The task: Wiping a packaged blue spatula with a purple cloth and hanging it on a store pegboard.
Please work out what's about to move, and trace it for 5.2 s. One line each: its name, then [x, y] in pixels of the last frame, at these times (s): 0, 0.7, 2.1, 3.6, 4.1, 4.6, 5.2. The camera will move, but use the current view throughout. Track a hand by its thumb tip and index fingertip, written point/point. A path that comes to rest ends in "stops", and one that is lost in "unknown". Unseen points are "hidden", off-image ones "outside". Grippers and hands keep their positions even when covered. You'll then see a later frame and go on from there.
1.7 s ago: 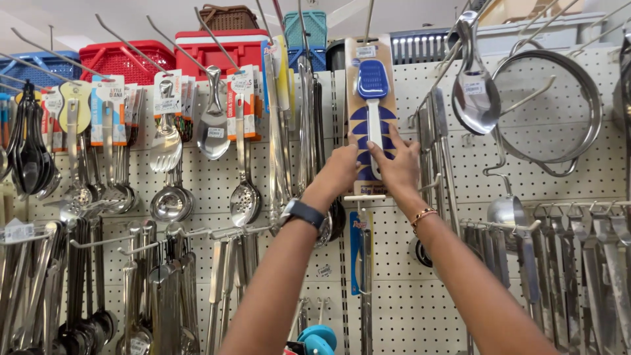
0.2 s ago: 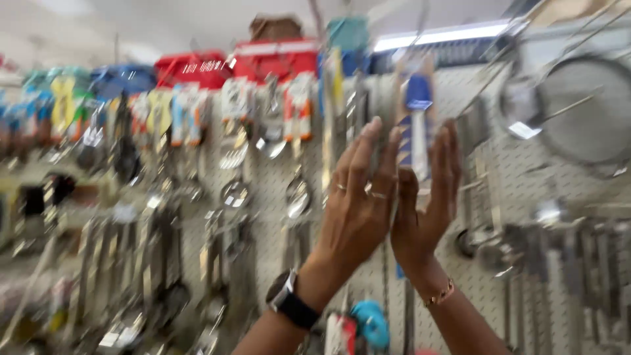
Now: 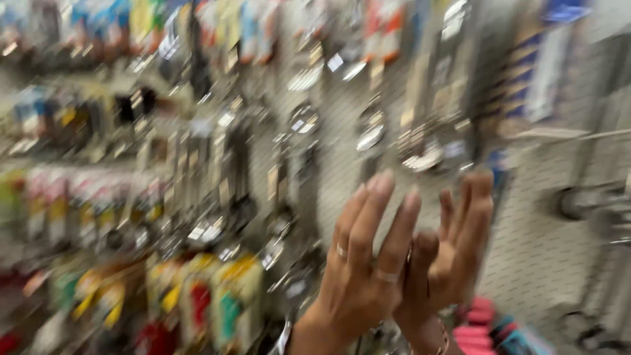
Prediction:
left hand: [413, 231]/[413, 196] outside outside outside outside outside outside
right hand: [429, 237]/[480, 205] outside outside outside outside outside outside

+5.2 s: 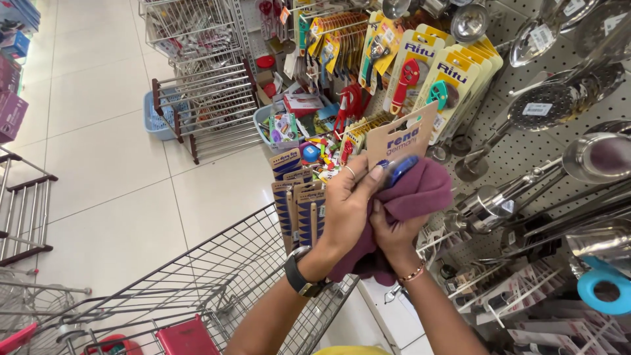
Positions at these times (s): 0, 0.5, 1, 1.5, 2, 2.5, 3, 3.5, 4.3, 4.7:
packaged blue spatula with wooden handle: [394, 177] [374, 182] [399, 180] [398, 170] [410, 174] [456, 196] [342, 151] [433, 134] hidden hidden
purple cloth: [406, 205] [385, 252] [408, 223] [468, 203] [397, 231] [481, 204] [334, 254] hidden hidden hidden
left hand: [377, 170]/[385, 167] [354, 146]/[358, 129] [380, 148]/[384, 132] [394, 143]/[395, 127] [411, 123]/[402, 85] [475, 187]/[465, 126] [366, 124]/[313, 76] [484, 113]/[451, 36] unknown
right hand: [374, 202]/[393, 187] [390, 235]/[403, 221] [407, 192]/[415, 186] [450, 205]/[450, 196] [438, 174]/[448, 155] [497, 161]/[462, 125] [320, 253]/[335, 213] [404, 205]/[433, 179] unknown

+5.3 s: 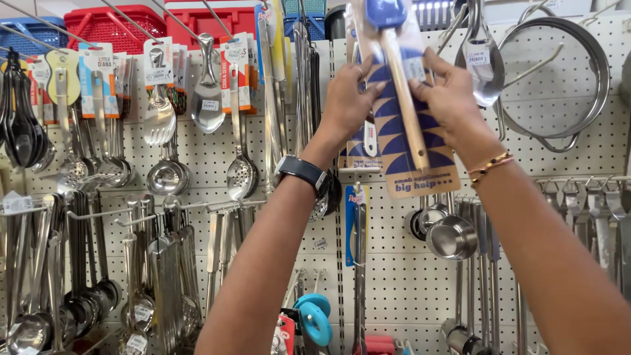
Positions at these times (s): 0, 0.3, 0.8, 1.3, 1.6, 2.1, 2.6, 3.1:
packaged blue spatula with wooden handle: [402, 84] [381, 95] [377, 110] [375, 107] [374, 112] [375, 136] hidden hidden
left hand: [384, 84]/[375, 55] [364, 129]/[359, 93] [359, 139]/[354, 106] [369, 133]/[343, 113] [366, 134]/[344, 113] [364, 128]/[348, 106] outside unknown
right hand: [411, 80]/[425, 51] [389, 104]/[406, 74] [387, 122]/[402, 96] [360, 123]/[384, 99] [358, 128]/[385, 104] [389, 115]/[400, 109] outside/[276, 323] unknown

